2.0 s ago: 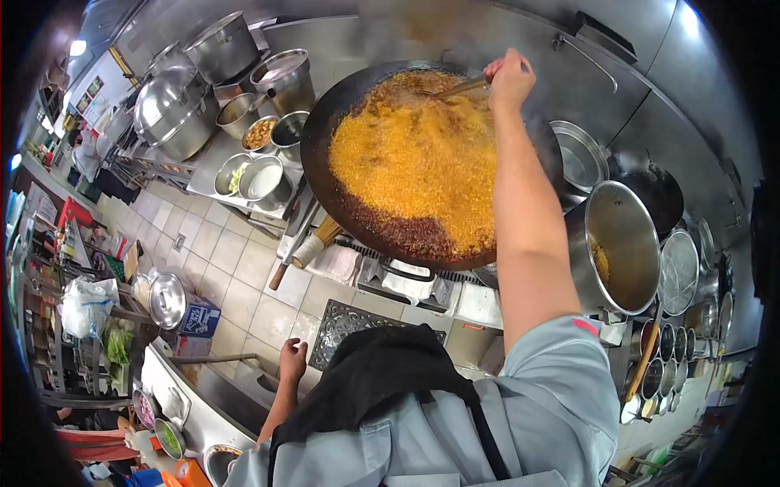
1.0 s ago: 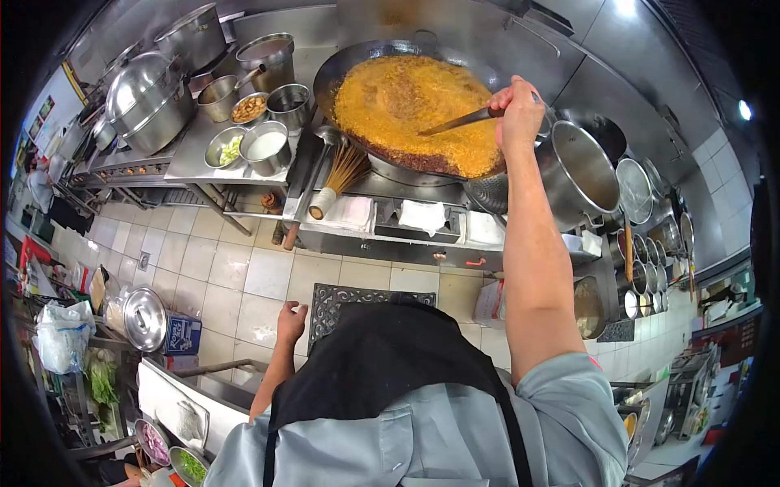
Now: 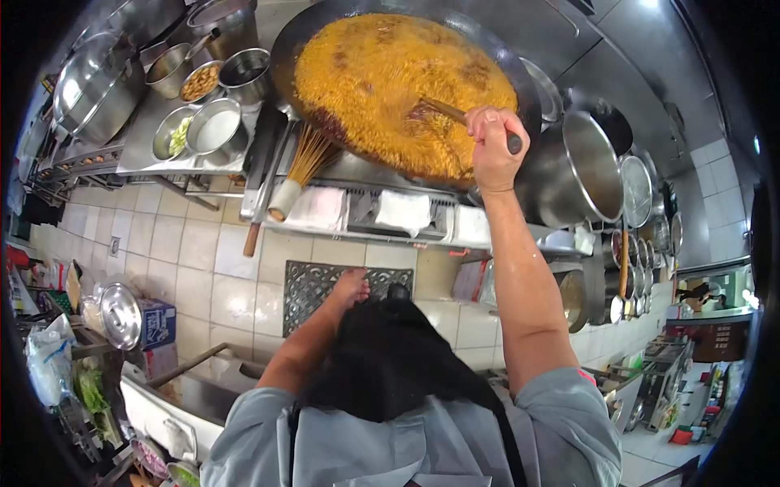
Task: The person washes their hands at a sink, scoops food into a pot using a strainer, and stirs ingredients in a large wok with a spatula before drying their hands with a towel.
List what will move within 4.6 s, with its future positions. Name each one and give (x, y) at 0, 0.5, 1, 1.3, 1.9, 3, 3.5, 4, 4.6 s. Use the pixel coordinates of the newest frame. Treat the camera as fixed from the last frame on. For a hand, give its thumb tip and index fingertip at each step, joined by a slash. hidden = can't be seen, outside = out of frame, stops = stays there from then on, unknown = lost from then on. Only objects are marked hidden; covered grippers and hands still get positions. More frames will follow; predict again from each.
long-handled metal spatula: (451, 113) (462, 49) (518, 87) (513, 126) (446, 98) (540, 97) (572, 180) (484, 126) (469, 36)
left hand: (364, 267)/(365, 273) (418, 243)/(421, 241) (427, 249)/(426, 247) (335, 246)/(349, 241) (338, 235)/(339, 237) (430, 253)/(428, 238) (469, 265)/(484, 241) (278, 322)/(268, 307) (284, 339)/(267, 330)
right hand: (490, 112)/(487, 132) (490, 42)/(492, 57) (567, 91)/(566, 106) (598, 130)/(595, 149) (525, 100)/(521, 120) (564, 83)/(565, 105) (632, 168)/(629, 195) (517, 121)/(516, 144) (511, 28)/(506, 41)

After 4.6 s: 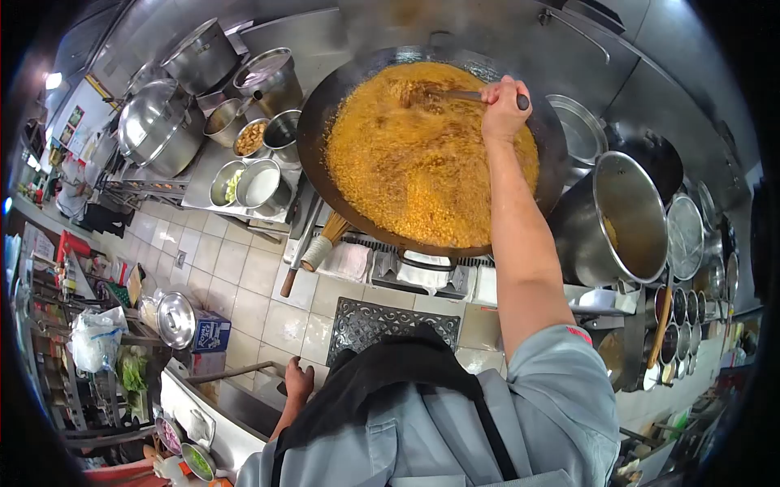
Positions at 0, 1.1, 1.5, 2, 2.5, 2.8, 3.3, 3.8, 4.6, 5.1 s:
long-handled metal spatula: (463, 95) (418, 188) (403, 263) (402, 211) (430, 119) (449, 81) (504, 139) (494, 231) (443, 188) (452, 102)
left hand: (310, 368)/(297, 358) (279, 351)/(270, 342) (281, 354)/(279, 345) (276, 373)/(276, 373) (285, 376)/(285, 378) (290, 375)/(290, 378) (284, 370)/(286, 374) (277, 358)/(280, 359) (275, 353)/(280, 357) (283, 369)/(285, 376)
right hand: (507, 76)/(503, 94) (526, 140)/(517, 172) (587, 236)/(559, 290) (457, 203)/(455, 233) (444, 106)/(447, 123) (446, 60)/(456, 75) (532, 92)/(535, 121) (615, 165)/(608, 217) (485, 183)/(484, 209) (496, 82)/(492, 100)

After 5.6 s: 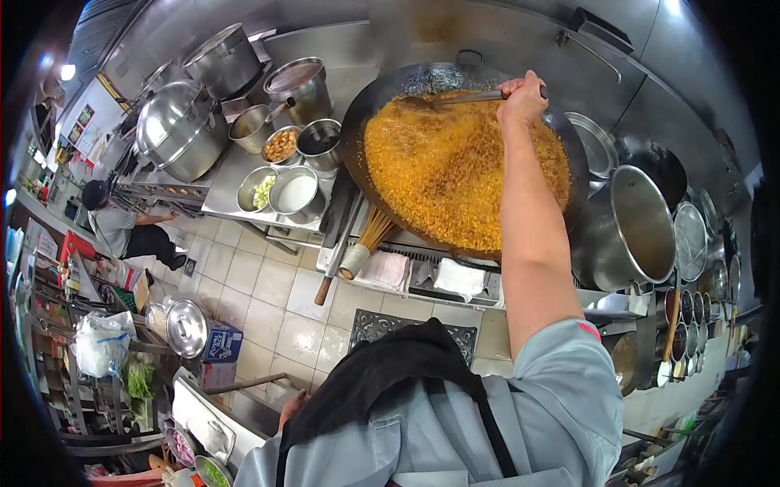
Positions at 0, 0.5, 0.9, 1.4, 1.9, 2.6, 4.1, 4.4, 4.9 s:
long-handled metal spatula: (469, 97) (452, 148) (473, 222) (491, 259) (485, 156) (512, 105) (506, 223) (492, 161) (492, 90)
left hand: (306, 392)/(315, 399) (302, 391)/(297, 376) (297, 372)/(296, 370) (300, 362)/(307, 363) (306, 373)/(309, 369) (308, 369)/(309, 377) (299, 364)/(301, 364) (301, 361)/(299, 365) (299, 379)/(307, 380)
right hand: (529, 71)/(525, 80) (535, 111)/(528, 131) (618, 190)/(599, 223) (591, 236)/(582, 270) (508, 141)/(511, 164) (514, 82)/(522, 94) (569, 211)/(568, 236) (520, 156)/(521, 175) (542, 66)/(538, 78)

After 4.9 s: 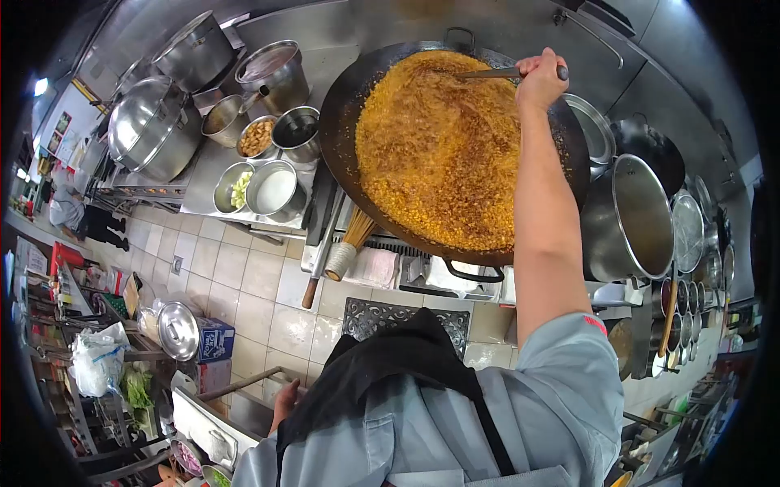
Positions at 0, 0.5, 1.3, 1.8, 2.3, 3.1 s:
long-handled metal spatula: (490, 73) (484, 113) (473, 258) (466, 157) (474, 83) (480, 177)
left hand: (294, 380)/(302, 380) (297, 391)/(296, 384) (292, 370)/(292, 365) (297, 381)/(299, 375) (299, 383)/(300, 384) (296, 387)/(293, 372)
right hand: (548, 49)/(543, 62) (543, 70)/(540, 85) (565, 223)/(555, 256) (494, 129)/(492, 153) (529, 58)/(525, 72) (565, 131)/(562, 158)

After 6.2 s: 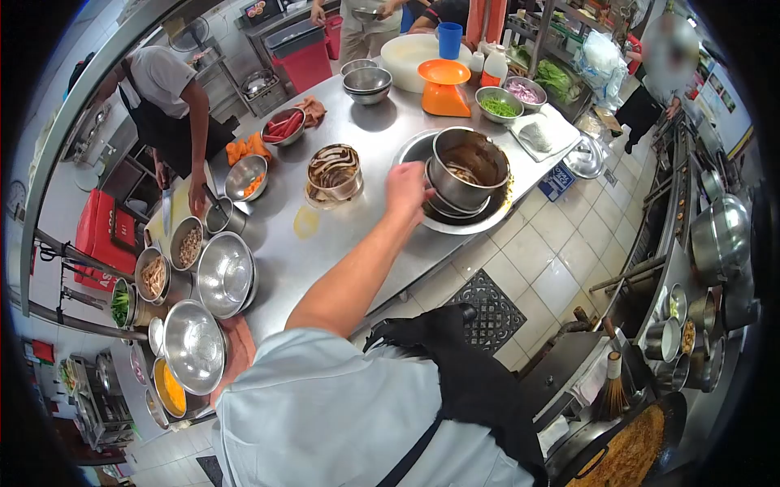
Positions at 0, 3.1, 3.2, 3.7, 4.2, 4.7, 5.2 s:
large steel basin: (453, 195) (453, 195) (453, 195) (374, 150) (316, 122) hidden hidden
sauce-stained steel pot: hidden (472, 168) (472, 168) (388, 134) (323, 113) hidden hidden

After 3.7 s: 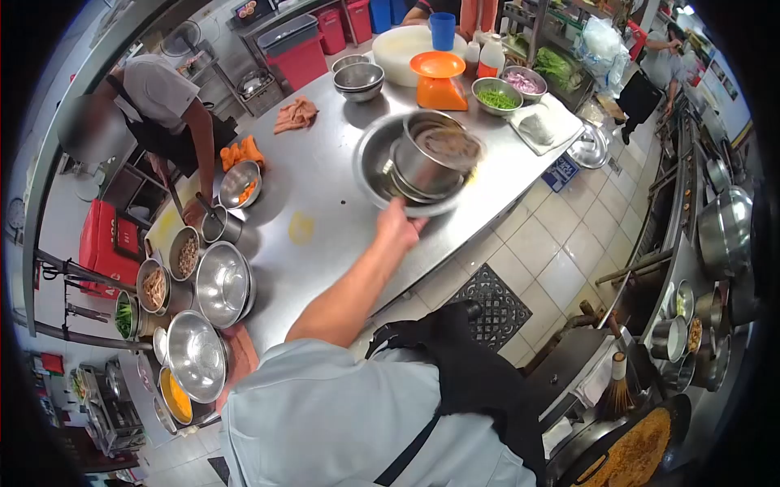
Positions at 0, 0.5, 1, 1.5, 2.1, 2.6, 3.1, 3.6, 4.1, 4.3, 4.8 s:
long-handled metal spatula: hidden outside outside outside outside outside hidden outside outside (631, 486) outside
large steel basin: (366, 149) (307, 124) hidden hidden hidden hidden hidden hidden hidden hidden hidden
sauce-stained steel pot: (380, 133) (313, 114) hidden hidden hidden hidden hidden hidden hidden hidden hidden

